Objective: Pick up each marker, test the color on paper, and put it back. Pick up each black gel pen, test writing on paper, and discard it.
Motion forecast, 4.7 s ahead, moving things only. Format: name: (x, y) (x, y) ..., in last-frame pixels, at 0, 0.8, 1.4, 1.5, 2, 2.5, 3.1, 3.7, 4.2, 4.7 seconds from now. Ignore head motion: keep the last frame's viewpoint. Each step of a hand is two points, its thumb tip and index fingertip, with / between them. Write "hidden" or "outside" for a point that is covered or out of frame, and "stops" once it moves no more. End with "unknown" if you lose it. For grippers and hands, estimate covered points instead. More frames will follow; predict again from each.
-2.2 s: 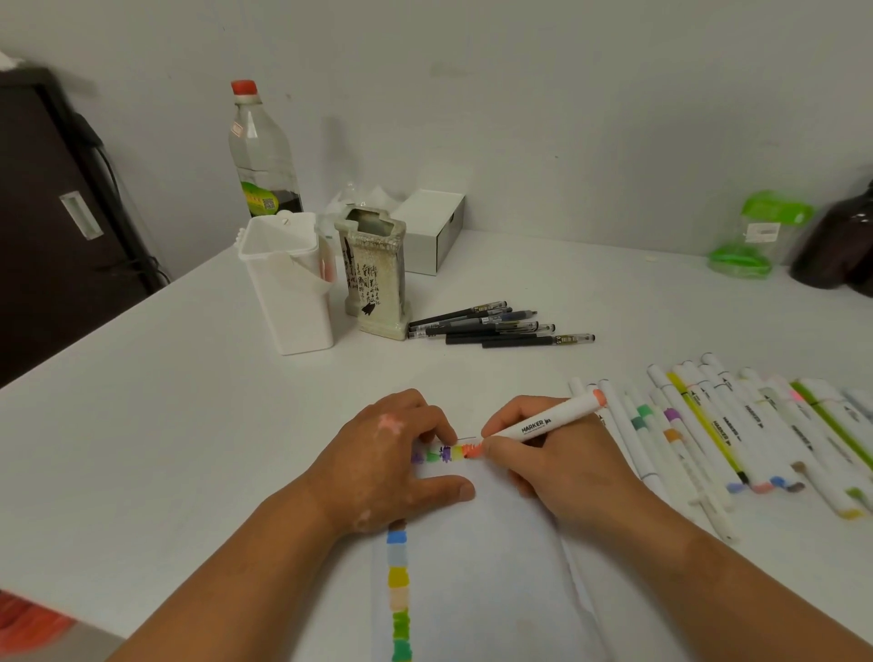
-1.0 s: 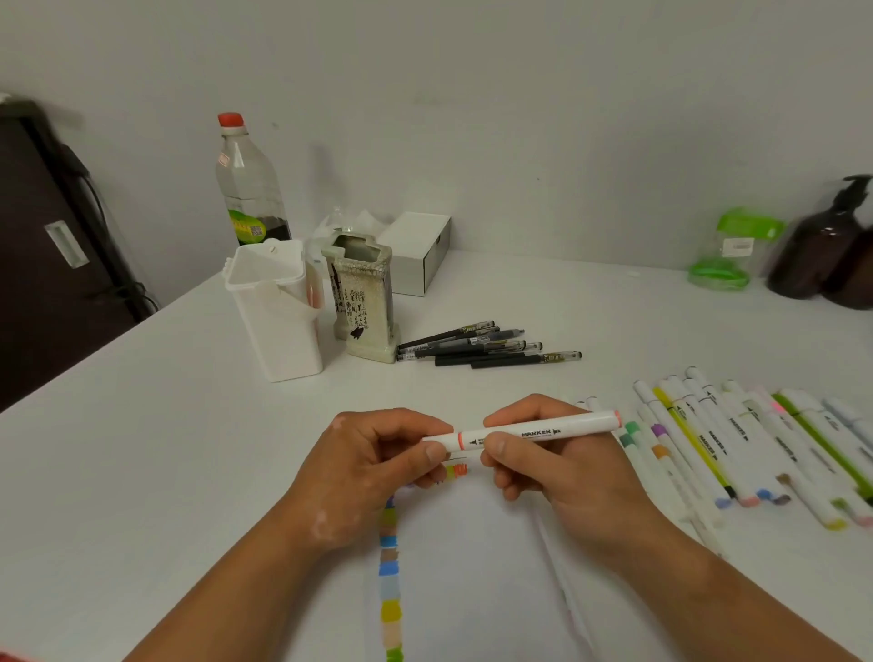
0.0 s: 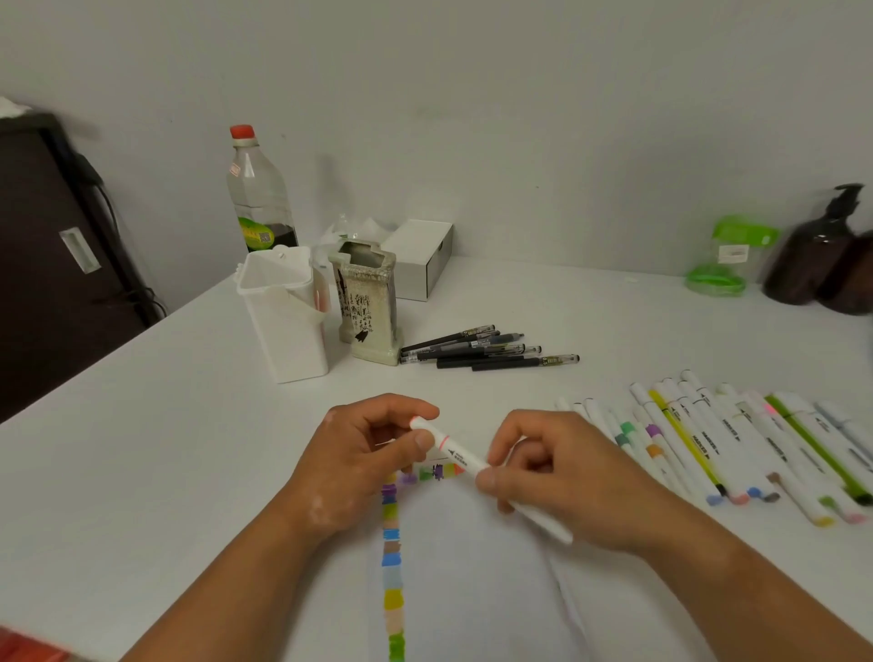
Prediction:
white marker with orange tip: (491, 479) (566, 479) (566, 479) (566, 479) (566, 479) hidden hidden hidden hidden hidden
black gel pen: (525, 362) (525, 362) (527, 363) (532, 364) (519, 381) (508, 434) (490, 442) (524, 431) stops
left hand: (427, 438)/(440, 414) (444, 471)/(438, 438) (441, 469)/(434, 442) (441, 468)/(434, 441) (447, 477)/(438, 451) (457, 462)/(464, 449) (469, 453)/(472, 460) (472, 507)/(457, 442) (471, 506)/(456, 448) (472, 507)/(456, 449)
right hand: (474, 477)/(485, 469) (564, 416)/(579, 421) (572, 362)/(557, 367) (576, 359)/(561, 362) (523, 425)/(506, 384) (468, 450)/(472, 440) (461, 455)/(466, 447) (488, 451)/(481, 458) (482, 457)/(472, 457) (485, 454)/(481, 461)

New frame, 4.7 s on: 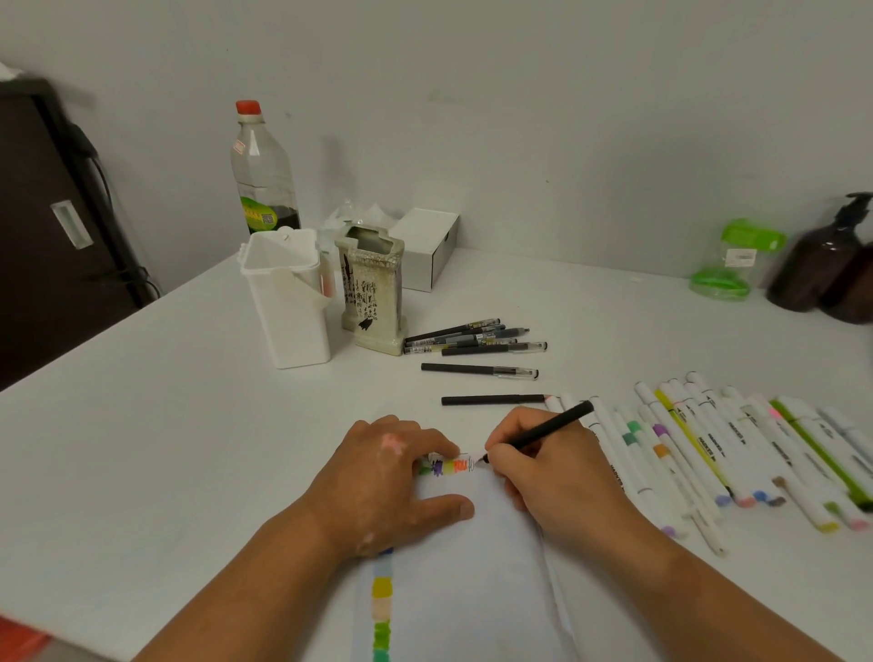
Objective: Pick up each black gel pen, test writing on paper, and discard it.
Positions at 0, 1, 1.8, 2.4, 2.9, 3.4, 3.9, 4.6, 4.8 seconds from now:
black gel pen: (536, 433) (564, 408) (497, 436) (559, 445) (573, 547) stops
uncapped black gel pen: (498, 399) (498, 399) (498, 399) (498, 399) (499, 400) (500, 336) (555, 425) (534, 436) (534, 437)
left hand: (479, 501)/(462, 442) (440, 438)/(456, 423) (452, 448)/(467, 426) (428, 424)/(428, 410) (416, 425)/(419, 422) (463, 495)/(457, 442) (457, 496)/(465, 445) stops
right hand: (493, 448)/(489, 455) (521, 419)/(521, 421) (502, 425)/(481, 429) (542, 447)/(541, 438) (542, 389)/(527, 395) (509, 347)/(493, 333) (510, 432)/(500, 435) (493, 448)/(487, 453) (496, 448)/(490, 454)

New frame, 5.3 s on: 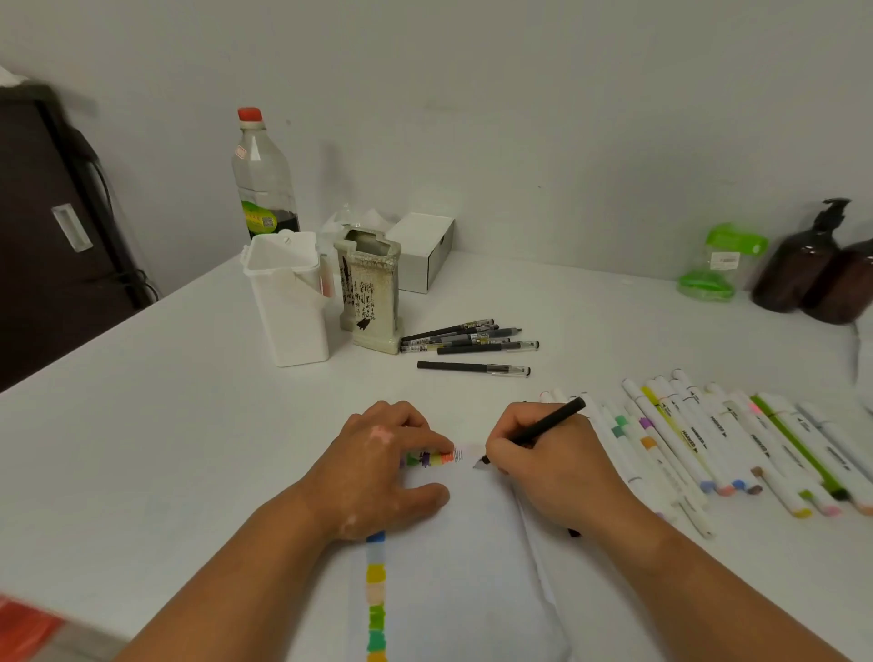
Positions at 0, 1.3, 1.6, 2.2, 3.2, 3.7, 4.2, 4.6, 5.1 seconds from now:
uncapped black gel pen: (533, 430) (204, 538) outside hidden hidden hidden hidden hidden hidden
black gel pen: (473, 367) (473, 367) (473, 367) (473, 367) (473, 367) (473, 367) (469, 369) (509, 359) (478, 422)
left hand: (450, 483)/(458, 440) (157, 595)/(171, 563) outside outside (163, 615)/(176, 576) (438, 449)/(424, 422) (450, 478)/(442, 437) (450, 496)/(446, 453) (445, 440)/(447, 429)
right hand: (493, 447)/(491, 455) (361, 603)/(367, 555) outside outside outside (573, 399)/(562, 400) (504, 372)/(478, 365) (487, 378)/(485, 367) (463, 427)/(461, 412)

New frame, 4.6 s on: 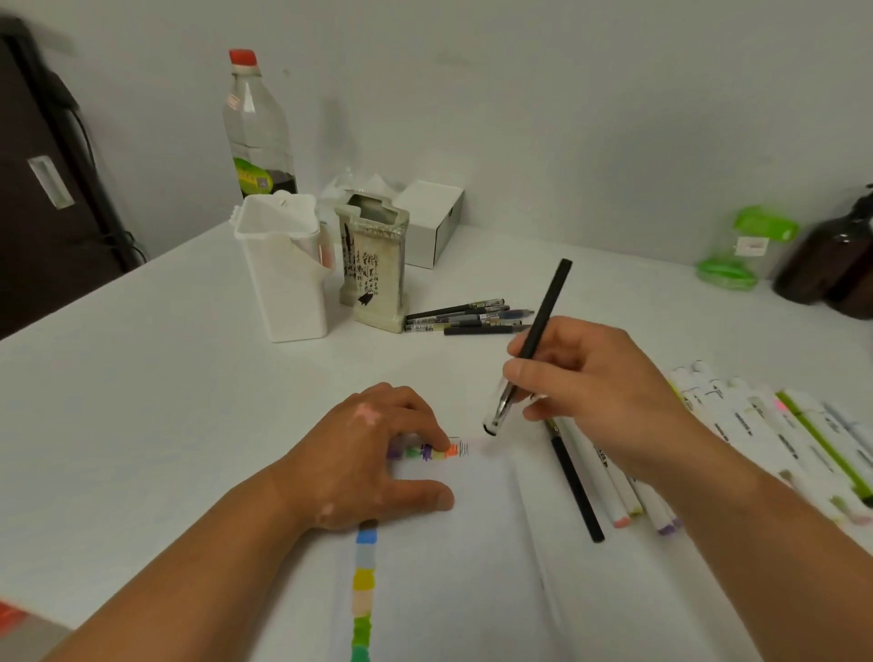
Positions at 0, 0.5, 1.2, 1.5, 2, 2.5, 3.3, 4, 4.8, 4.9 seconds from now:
black gel pen: (529, 345) (492, 413) (540, 404) (553, 410) (523, 420) (517, 422) (539, 413) (559, 396) (528, 371) (561, 348)
left hand: (459, 492)/(454, 444) (456, 432)/(458, 420) (485, 456)/(478, 408) (474, 489)/(460, 437) (455, 486)/(442, 439) (453, 487)/(441, 441) (447, 469)/(445, 420) (427, 418)/(445, 393) (468, 440)/(459, 401) (456, 436)/(449, 406)
right hand: (504, 365)/(503, 353) (477, 419)/(476, 403) (508, 400)/(511, 407) (487, 427)/(487, 431) (472, 438)/(467, 444) (470, 442)/(466, 445) (484, 426)/(483, 429) (513, 406)/(512, 406) (483, 385)/(478, 370) (530, 356)/(519, 336)

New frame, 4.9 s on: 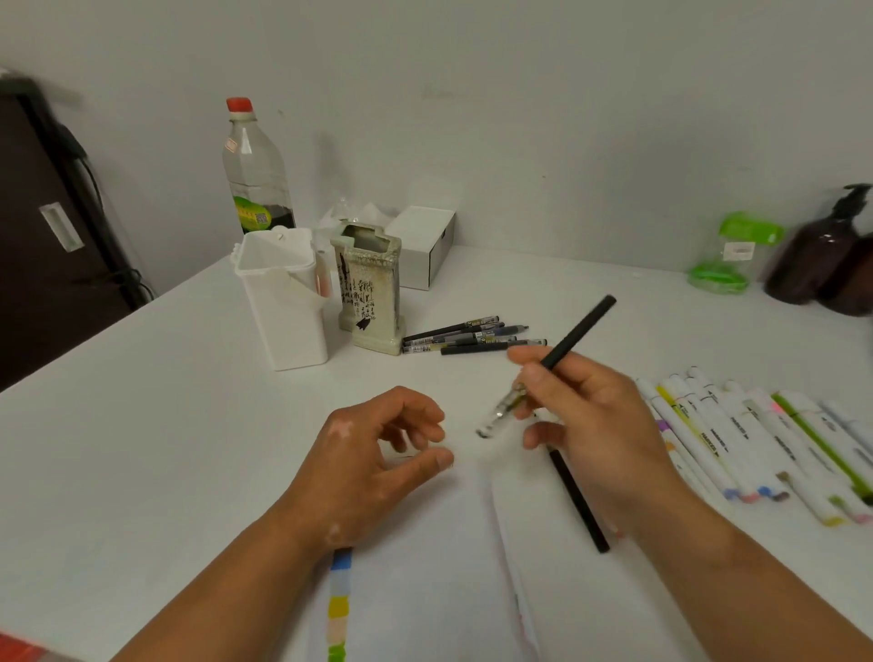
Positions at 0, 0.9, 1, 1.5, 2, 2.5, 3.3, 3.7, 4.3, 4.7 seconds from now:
black gel pen: (547, 364) (505, 408) stops
black gel pen: (494, 347) (491, 346) (491, 346) (496, 334) (499, 399) (484, 420) (540, 411) (518, 439) stops
left hand: (452, 454)/(444, 426) (423, 453)/(416, 436) (425, 458)/(415, 436) (432, 481)/(427, 437) (433, 482)/(430, 465) (425, 452)/(438, 444) (462, 504)/(445, 452) (458, 508)/(442, 459) stops
right hand: (520, 373)/(508, 354) (542, 344)/(529, 346) (542, 338)/(530, 337) (537, 340)/(518, 332) (473, 413)/(466, 420) (479, 413)/(481, 407) (526, 408)/(497, 408) (470, 453)/(462, 456) (465, 463)/(461, 468) (468, 464)/(466, 469)

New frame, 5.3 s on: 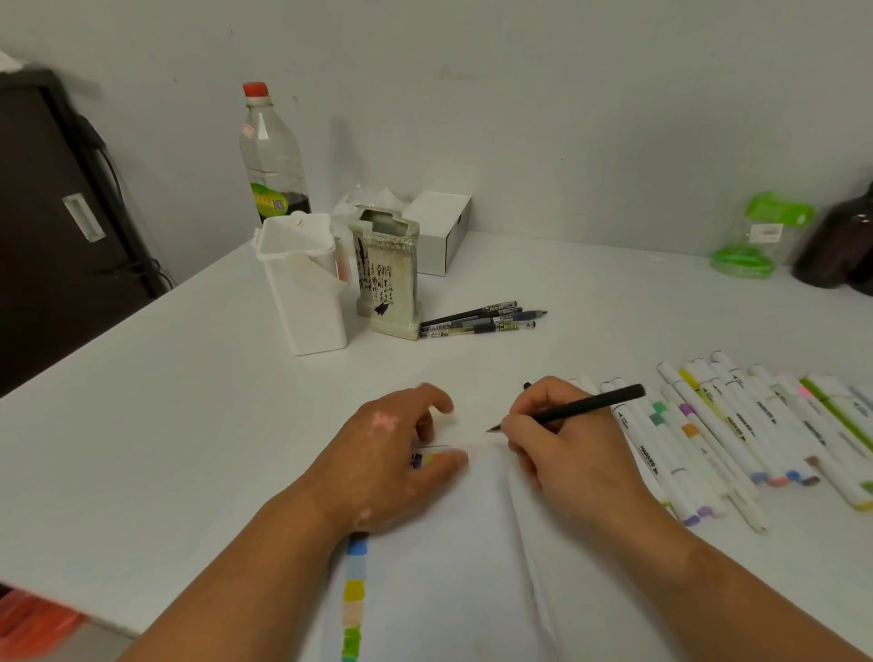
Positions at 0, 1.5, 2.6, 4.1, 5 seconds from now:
black gel pen: (566, 408) (520, 410) (108, 556) hidden hidden
left hand: (462, 454)/(456, 416) (460, 429)/(455, 408) (1, 638)/(24, 574) outside (425, 522)/(421, 460)
right hand: (508, 422)/(511, 427) (498, 417)/(498, 413) outside/(241, 649) outside (552, 349)/(539, 342)

